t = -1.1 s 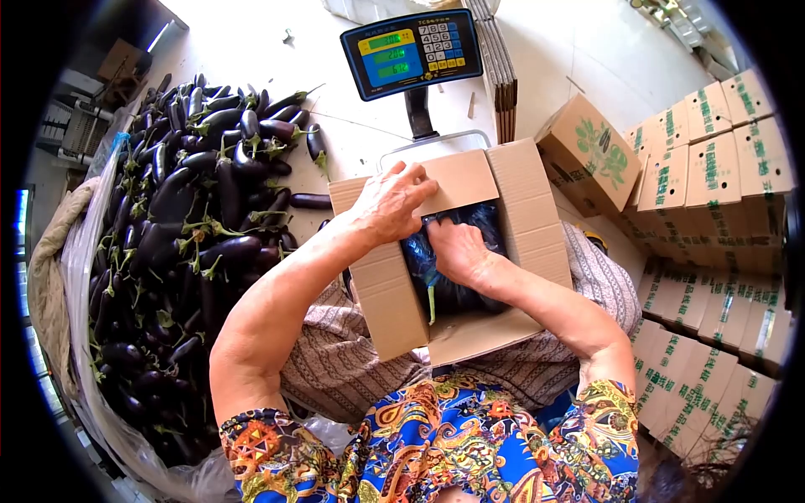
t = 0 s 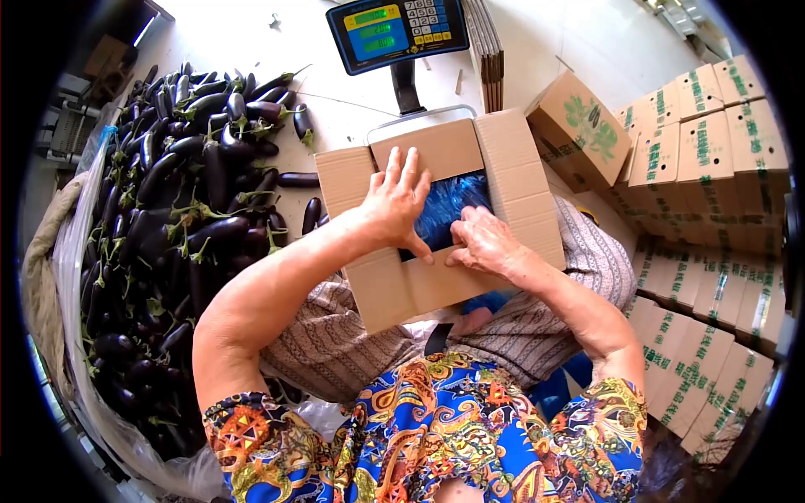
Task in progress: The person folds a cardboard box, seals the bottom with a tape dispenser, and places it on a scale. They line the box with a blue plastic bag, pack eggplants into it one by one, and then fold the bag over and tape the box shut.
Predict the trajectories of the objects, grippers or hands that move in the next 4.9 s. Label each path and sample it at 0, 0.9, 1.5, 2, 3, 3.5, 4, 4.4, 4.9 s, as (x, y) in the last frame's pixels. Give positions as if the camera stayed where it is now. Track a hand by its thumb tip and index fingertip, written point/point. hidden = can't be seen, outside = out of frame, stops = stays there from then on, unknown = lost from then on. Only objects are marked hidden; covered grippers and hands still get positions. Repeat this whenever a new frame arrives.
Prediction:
cardboard box of eggplants: (443, 224) (424, 219) (436, 186) (426, 183) (440, 186) (437, 184) stops
blue plastic liner bag: (447, 211) (425, 223) (425, 223) hidden hidden hidden hidden hidden hidden
yellow tape dispenser: hidden (586, 216) (586, 216) (586, 216) (586, 216) (572, 217) (554, 255) (591, 180) (510, 121)
left hand: (422, 262)/(421, 172) (423, 214)/(409, 139) (436, 122)/(394, 84) (434, 137)/(423, 94) (440, 117)/(430, 96) (437, 111)/(430, 94) (435, 116)/(434, 106) (437, 112)/(428, 98) (444, 118)/(428, 92)
right hand: (453, 263)/(460, 240) (473, 304)/(461, 237) (435, 275)/(444, 199) (423, 271)/(438, 196) (586, 213)/(592, 197) (581, 238)/(589, 210) (562, 261)/(568, 249) (593, 190)/(589, 179) (516, 153)/(522, 114)

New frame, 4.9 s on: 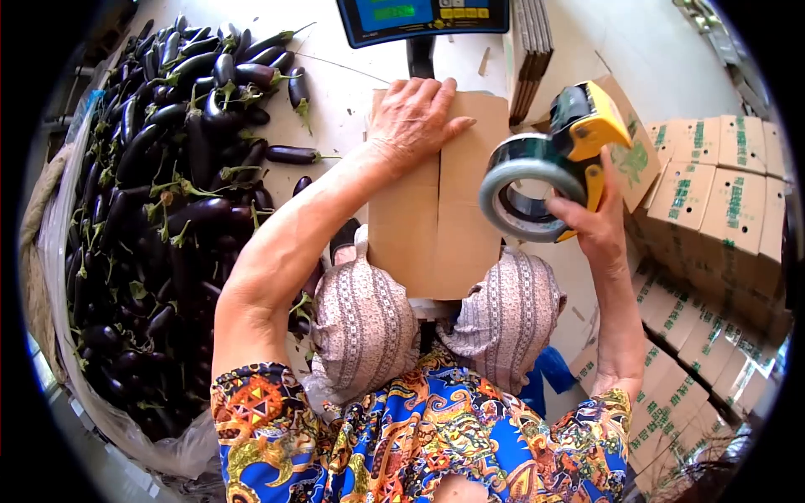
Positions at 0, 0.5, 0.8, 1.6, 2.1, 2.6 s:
cardboard box of eggplants: (438, 195) (441, 194) (431, 180) (431, 180) (431, 180) (426, 174)
yellow tape dispenser: (556, 166) (415, 186) (418, 184) (352, 182) (423, 187) (425, 190)
left hand: (465, 120)/(450, 83) (454, 106)/(446, 81) (311, 144)/(364, 152) (325, 159)/(331, 170) (309, 174)/(313, 181) (377, 176)/(373, 173)
right hand: (551, 206)/(568, 148) (444, 215)/(441, 156) (443, 214)/(445, 157) (398, 215)/(395, 152) (465, 223)/(464, 160) (468, 222)/(462, 162)

